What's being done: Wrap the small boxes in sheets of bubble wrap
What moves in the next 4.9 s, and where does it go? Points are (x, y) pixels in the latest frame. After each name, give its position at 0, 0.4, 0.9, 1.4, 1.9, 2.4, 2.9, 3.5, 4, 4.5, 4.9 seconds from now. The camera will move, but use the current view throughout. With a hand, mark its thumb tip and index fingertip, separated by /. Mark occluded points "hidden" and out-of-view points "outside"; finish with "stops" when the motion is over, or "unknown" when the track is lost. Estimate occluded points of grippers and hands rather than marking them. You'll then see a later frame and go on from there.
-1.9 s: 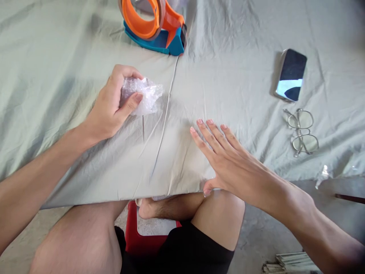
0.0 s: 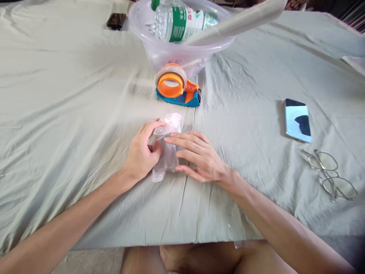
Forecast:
bubble wrap sheet: (167, 146) (173, 146) (177, 142) (178, 144) (179, 149) (173, 148) (170, 162) (174, 159) (175, 158) (179, 158) (179, 158)
small white box with red logo: hidden (176, 130) (176, 130) (180, 128) (187, 131) (214, 119) (217, 118) (227, 113) (227, 113) (227, 113) (206, 116)
left hand: (156, 140)/(165, 125) (149, 141)/(171, 122) (158, 136)/(168, 120) (151, 131)/(167, 110) (163, 144)/(167, 129) (165, 146)/(164, 122) (166, 146)/(165, 132) (173, 152)/(169, 125) (165, 147)/(163, 120) (169, 150)/(163, 120) (160, 147)/(166, 125)
right hand: (173, 169)/(172, 160) (183, 166)/(168, 145) (189, 134)/(198, 140) (182, 137)/(180, 118) (185, 137)/(184, 118) (215, 121)/(213, 107) (209, 122)/(212, 109) (179, 148)/(174, 126) (183, 146)/(178, 123) (208, 121)/(215, 96) (203, 127)/(208, 103)

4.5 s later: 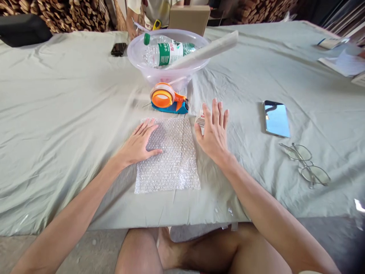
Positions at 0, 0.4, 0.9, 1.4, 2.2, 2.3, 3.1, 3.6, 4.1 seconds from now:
small white box with red logo: (201, 120) (189, 121) (168, 140) stops
left hand: (164, 150)/(158, 126) (157, 148)/(161, 130) (156, 147)/(159, 124) (149, 139)/(154, 121) (157, 146)/(158, 130) (157, 146)/(158, 130) (135, 124)/(142, 119) (152, 139)/(149, 124) (153, 137)/(151, 123)
right hand: (195, 125)/(197, 105) (188, 130)/(190, 111) (172, 148)/(170, 125) (174, 145)/(173, 123) (174, 144)/(171, 130) (173, 144)/(171, 131) (191, 132)/(183, 117) (192, 127)/(194, 117) (184, 137)/(183, 126)

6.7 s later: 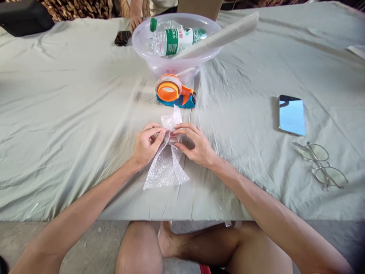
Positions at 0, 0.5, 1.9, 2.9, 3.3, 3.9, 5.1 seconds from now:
bubble wrap sheet: (168, 151) (170, 150) (174, 159) (170, 161) (170, 164) (164, 161) (175, 143)
left hand: (165, 131)/(170, 132) (171, 135)/(172, 134) (172, 136)/(176, 130) (167, 138)/(172, 125) (167, 139)/(174, 136) (167, 151)/(177, 138) (175, 150)/(171, 143)
right hand: (174, 143)/(172, 136) (177, 140)/(170, 138) (175, 136)/(171, 133) (184, 140)/(175, 145) (182, 140)/(172, 143) (175, 150)/(172, 143) (172, 149)/(179, 151)

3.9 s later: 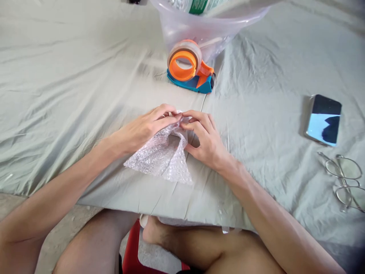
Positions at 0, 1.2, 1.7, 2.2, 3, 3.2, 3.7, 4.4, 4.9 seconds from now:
bubble wrap sheet: (164, 150) (181, 130) (181, 125) (178, 125) (170, 123) (177, 120) (177, 126) (178, 131) (177, 133)
left hand: (170, 138)/(184, 124) (180, 138)/(176, 130) (179, 129)/(165, 128) (186, 135)/(167, 137) (177, 131)/(169, 132) (176, 133)/(180, 128) (175, 130)/(177, 119) (170, 125)/(180, 119) (173, 126)/(178, 113)
right hand: (178, 139)/(177, 130) (177, 137)/(184, 140) (184, 138)/(183, 129) (177, 138)/(188, 146) (174, 142)/(171, 124) (177, 138)/(174, 122) (171, 139)/(176, 129) (172, 140)/(171, 123) (169, 143)/(172, 120)

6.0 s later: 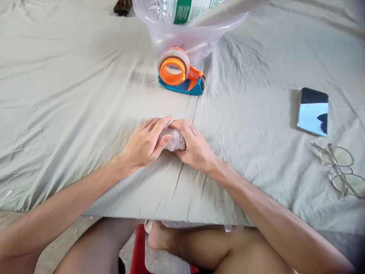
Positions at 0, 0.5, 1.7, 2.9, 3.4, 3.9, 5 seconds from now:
bubble wrap sheet: (173, 139) (172, 141) (173, 145) (180, 150) (175, 148) stops
left hand: (169, 137)/(173, 120) (179, 151)/(180, 117) (182, 159)/(181, 140) (177, 155)/(187, 152) (173, 151)/(182, 148) (169, 155)/(181, 152) (169, 149)/(176, 154)
right hand: (173, 144)/(163, 129) (175, 141)/(160, 137) (200, 140)/(184, 132) (203, 141)/(179, 138) (249, 109)/(213, 112) (217, 236)/(224, 221) (232, 223)/(226, 229)

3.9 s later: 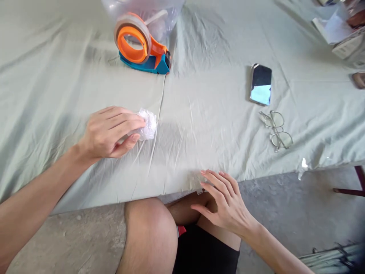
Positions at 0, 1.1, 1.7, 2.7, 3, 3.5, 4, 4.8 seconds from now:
bubble wrap sheet: (145, 125) (144, 125) (145, 125) (144, 123) (144, 123) (142, 124) (137, 124) (137, 123)
piece of clear tape: (197, 183) (197, 180) (218, 157) (142, 104) (142, 103) (140, 112) (139, 115) (138, 118)
left hand: (137, 133)/(150, 128) (138, 127)/(146, 132) (137, 128)/(146, 131) (142, 124)/(146, 126) (141, 124)/(145, 127) (140, 122)/(145, 125) (146, 119)/(141, 91) (145, 120)/(150, 106)
right hand: (192, 197)/(197, 184) (203, 184)/(198, 190) (227, 147)/(222, 150) (147, 107)/(140, 110) (147, 101)/(141, 105) (146, 109)/(141, 116) (145, 115)/(140, 121) (148, 133)/(137, 128)

